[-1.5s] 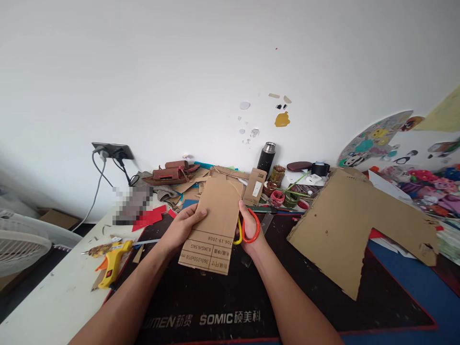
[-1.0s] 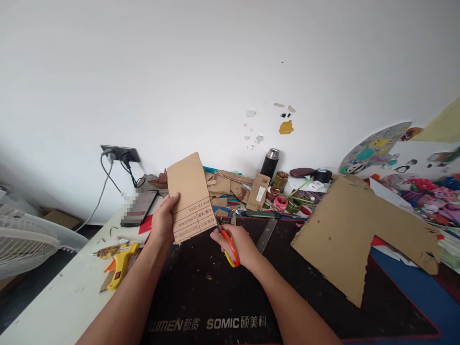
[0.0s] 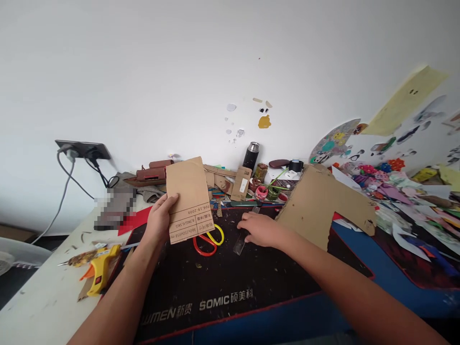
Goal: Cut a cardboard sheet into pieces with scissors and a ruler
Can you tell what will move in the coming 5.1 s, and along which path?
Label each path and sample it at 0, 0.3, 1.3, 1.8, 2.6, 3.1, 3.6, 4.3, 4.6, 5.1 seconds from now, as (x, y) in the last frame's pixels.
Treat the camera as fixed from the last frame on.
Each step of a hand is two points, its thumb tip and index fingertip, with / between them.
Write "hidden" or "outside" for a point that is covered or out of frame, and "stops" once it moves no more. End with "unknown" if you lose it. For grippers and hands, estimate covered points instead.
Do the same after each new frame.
printed rectangular cardboard piece: (189, 199) (192, 201) (197, 206) (205, 212) (207, 215) (205, 209) (205, 206) (204, 201) (210, 204) (210, 204)
clear plastic ruler: (246, 232) (248, 232) (218, 214) (213, 206) (215, 242) (211, 229) (230, 196) (223, 192) (226, 195) (227, 194)
left hand: (180, 196)/(179, 192) (183, 197)/(182, 193) (193, 198)/(193, 199) (207, 207)/(203, 207) (209, 209)/(206, 206) (201, 202)/(199, 201) (193, 196)/(196, 198) (199, 199)/(197, 199) (201, 201)/(201, 203) (203, 201)/(202, 204)
right hand: (247, 240)/(239, 230) (248, 241)/(242, 233) (222, 214)/(217, 219) (211, 214)/(210, 218) (204, 230)/(209, 213) (216, 211)/(224, 213) (242, 189)/(243, 199) (235, 192)/(232, 203) (226, 198)/(228, 213) (226, 197)/(228, 213)

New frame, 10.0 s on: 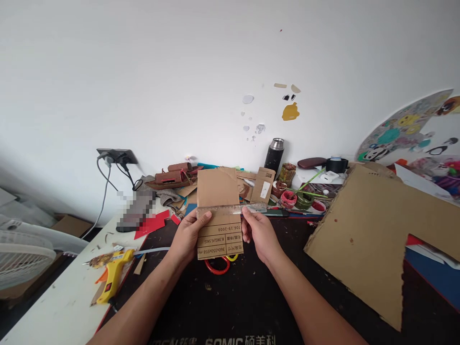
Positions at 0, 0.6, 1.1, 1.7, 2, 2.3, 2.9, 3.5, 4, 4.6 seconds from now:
printed rectangular cardboard piece: (218, 213) (220, 214) (220, 215) (203, 204) (198, 203) (196, 201) (199, 201) (228, 213) (219, 233) (223, 223)
clear plastic ruler: (232, 209) (234, 210) (234, 211) (246, 204) (247, 206) (252, 207) (262, 199) (246, 204) (231, 220) (235, 211)
left hand: (214, 212)/(213, 212) (215, 214)/(213, 214) (216, 214)/(214, 215) (192, 200)/(193, 202) (187, 200)/(189, 202) (186, 203)/(187, 202) (189, 202)/(193, 199) (213, 215)/(221, 210) (190, 199)/(203, 199) (199, 203)/(213, 202)
right hand: (243, 204)/(244, 229) (241, 206)/(247, 231) (241, 206)/(246, 228) (257, 198)/(252, 208) (256, 199)/(255, 212) (262, 197)/(263, 213) (271, 194)/(270, 207) (250, 203)/(250, 221) (239, 213)/(244, 231) (244, 208)/(247, 225)

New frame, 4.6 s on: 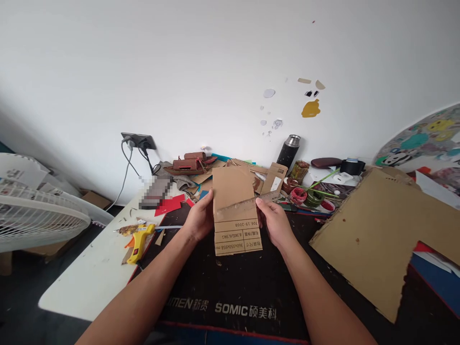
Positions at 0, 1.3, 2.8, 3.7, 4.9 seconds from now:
printed rectangular cardboard piece: (236, 210) (236, 213) (231, 219) (225, 234) (224, 258)
clear plastic ruler: (248, 200) (248, 201) (254, 198) (260, 197) (249, 210)
left hand: (214, 190)/(227, 190) (220, 193)/(220, 195) (228, 204)/(228, 197) (228, 214)/(233, 209) (234, 233)/(247, 222)
right hand: (257, 198)/(257, 214) (257, 197)/(255, 212) (259, 195)/(255, 210) (265, 193)/(260, 198) (247, 206)/(245, 210)

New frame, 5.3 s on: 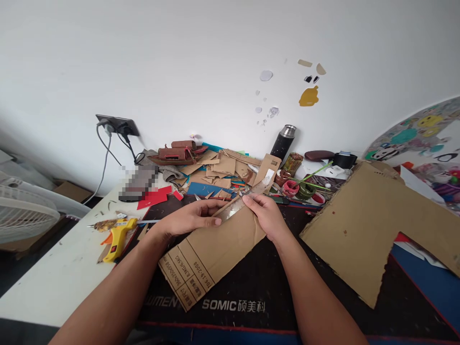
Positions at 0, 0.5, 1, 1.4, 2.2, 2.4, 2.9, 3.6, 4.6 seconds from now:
printed rectangular cardboard piece: (213, 246) (217, 203) (217, 193) (218, 198) (214, 208) (210, 222) (209, 245) (211, 249) (216, 203)
clear plastic ruler: (242, 200) (264, 187) (263, 188) (261, 190) (257, 190) (249, 193) (237, 200) (238, 201) (264, 188)
left hand: (222, 222)/(234, 208) (228, 239)/(228, 224) (228, 202)/(227, 187) (238, 230)/(237, 221) unknown
right hand: (242, 196)/(240, 202) (266, 183)/(260, 185) (264, 185)/(259, 187) (262, 185)/(257, 188) (258, 186)/(252, 192) (252, 188)/(249, 199) (241, 195)/(239, 207) (242, 194)/(241, 208) (261, 185)/(256, 189)

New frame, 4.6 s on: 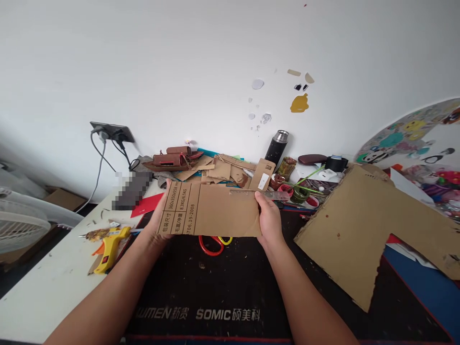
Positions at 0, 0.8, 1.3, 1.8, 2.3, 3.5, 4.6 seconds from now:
printed rectangular cardboard piece: (210, 210) (228, 195) (224, 196) (231, 192) (211, 205) (196, 254) (195, 255)
red and yellow scissors: (213, 242) (213, 242) (214, 235) (202, 225) (187, 230) (186, 211) (186, 211)
clear plastic ruler: (258, 194) (269, 191) (268, 191) (271, 191) (258, 194) (245, 224) (245, 224)
left hand: (175, 176)/(203, 184) (203, 233)/(212, 219) (223, 258)/(225, 256) (215, 243)/(214, 240) (193, 221)/(199, 211) (220, 247)/(230, 235) (214, 248)/(229, 241)
right hand: (255, 191)/(250, 195) (265, 188)/(258, 188) (267, 188)/(261, 187) (270, 188)/(265, 187) (257, 191)/(252, 194) (277, 218)/(276, 224) (287, 203)/(289, 204)

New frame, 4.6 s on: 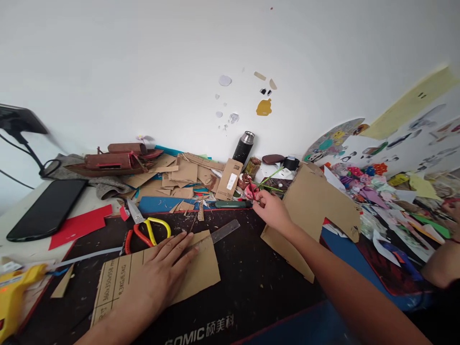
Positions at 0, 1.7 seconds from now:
printed rectangular cardboard piece: (160, 276) (170, 270)
red and black pencil: (250, 191) (221, 199)
right hand: (254, 203)/(256, 203) (218, 216)/(221, 217)

